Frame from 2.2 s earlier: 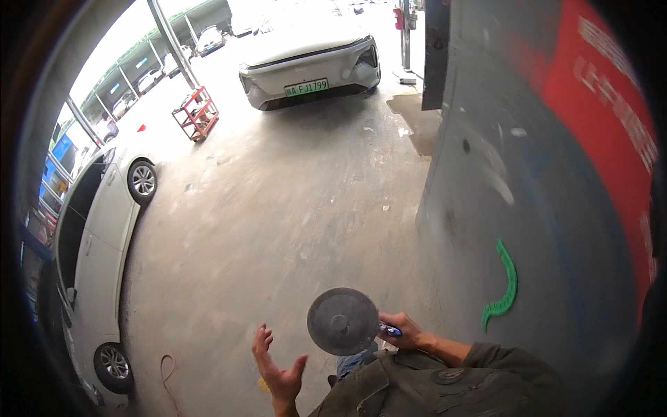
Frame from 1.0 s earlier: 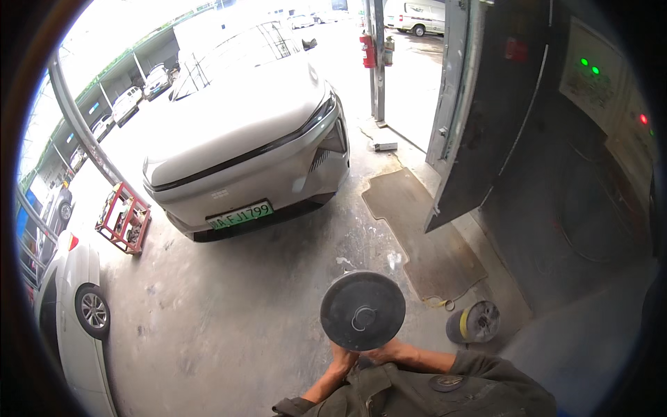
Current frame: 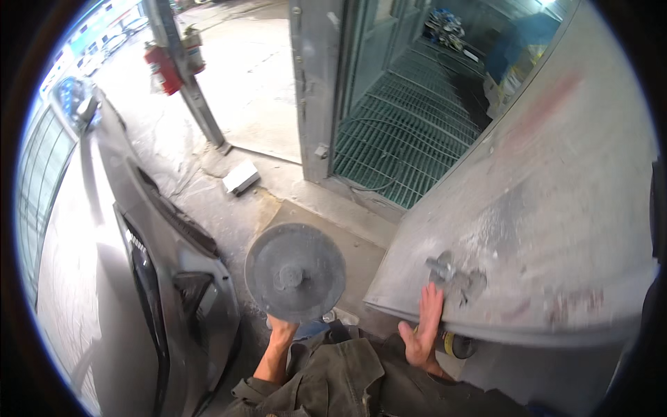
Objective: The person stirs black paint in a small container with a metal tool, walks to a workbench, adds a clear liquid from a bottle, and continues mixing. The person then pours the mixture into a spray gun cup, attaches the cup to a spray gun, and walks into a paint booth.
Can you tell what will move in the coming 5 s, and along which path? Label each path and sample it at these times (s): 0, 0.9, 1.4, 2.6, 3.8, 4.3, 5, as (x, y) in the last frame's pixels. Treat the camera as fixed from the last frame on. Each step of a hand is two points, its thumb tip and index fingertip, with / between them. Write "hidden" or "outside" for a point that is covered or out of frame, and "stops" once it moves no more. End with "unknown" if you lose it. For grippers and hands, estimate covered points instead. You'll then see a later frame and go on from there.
blue spray gun with grey cup: (295, 275) (385, 77) (455, 37) (510, 40) (530, 63) (527, 65) (412, 55)
grey metal booth door: (532, 208) (477, 344) (359, 323) (379, 158) (381, 102) (409, 74) (421, 76)
left hand: (299, 296)/(292, 286) (388, 99)/(386, 98) (457, 50)/(453, 48) (498, 51)/(491, 44) (516, 70)/(512, 66) (508, 71)/(508, 71) (427, 66)/(425, 70)
right hand: (403, 326)/(439, 290) (488, 371)/(484, 366) (357, 387)/(353, 388) (280, 139)/(278, 137) (309, 101)/(306, 103) (345, 76)/(337, 79) (359, 72)/(356, 72)

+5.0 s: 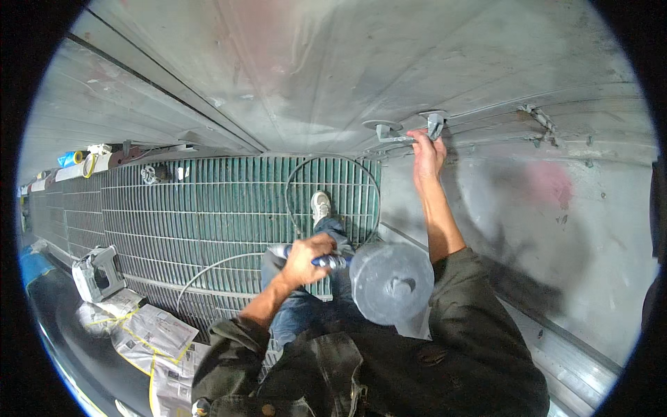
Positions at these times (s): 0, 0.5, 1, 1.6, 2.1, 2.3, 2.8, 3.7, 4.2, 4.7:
blue spray gun with grey cup: (363, 271) (327, 281) (403, 186) (413, 180) (433, 177) (397, 198) (211, 212) (222, 155) (218, 161) (210, 163)
grey metal booth door: (344, 73) (335, 68) (377, 7) outside outside outside outside hidden hidden hidden
left hand: (327, 265)/(328, 255) (315, 277)/(311, 269) (367, 182)/(371, 173) (379, 178)/(383, 168) (384, 183)/(391, 174) (356, 212)/(359, 203) (219, 255)/(204, 247) (254, 306)/(253, 307) (236, 299)/(241, 299) (240, 302)/(242, 298)
right hand: (416, 134)/(418, 132) (418, 135)/(420, 133) (410, 148)/(405, 139) (529, 161)/(528, 153) (505, 159)/(502, 158) (416, 223)/(412, 213) (199, 240)/(210, 229) (217, 170)/(230, 163) (216, 171)/(224, 164) (214, 173)/(219, 162)

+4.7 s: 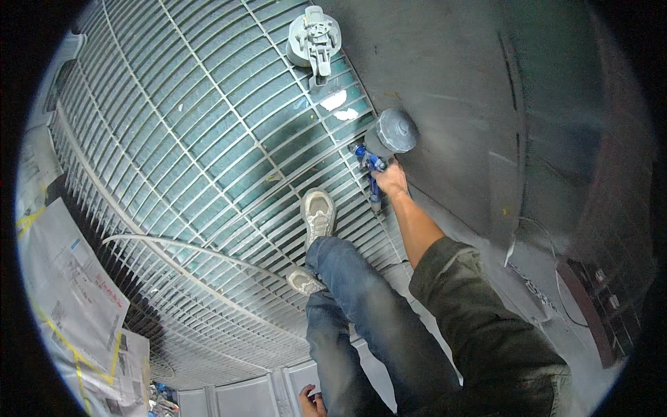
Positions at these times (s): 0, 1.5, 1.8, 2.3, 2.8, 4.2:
blue spray gun with grey cup: (377, 149) (566, 360) hidden hidden hidden hidden
right hand: (373, 172)/(389, 167) outside (78, 108)/(192, 155) unknown

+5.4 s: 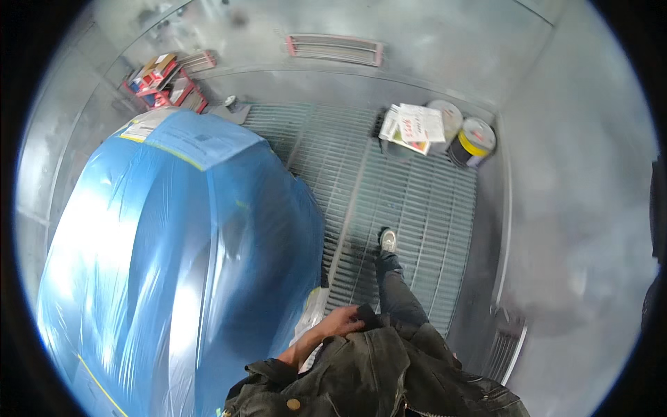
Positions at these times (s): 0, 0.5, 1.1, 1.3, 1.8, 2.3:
left hand: (362, 322)/(366, 310) (336, 145)/(330, 160) (262, 111)/(267, 119) (246, 96)/(249, 103) (217, 104)/(220, 108) (188, 125)/(188, 126)
right hand: (442, 350)/(442, 356) (408, 102)/(408, 106) (300, 78)/(306, 82) (278, 66)/(284, 68) (238, 69)/(248, 71) (202, 77)/(210, 76)

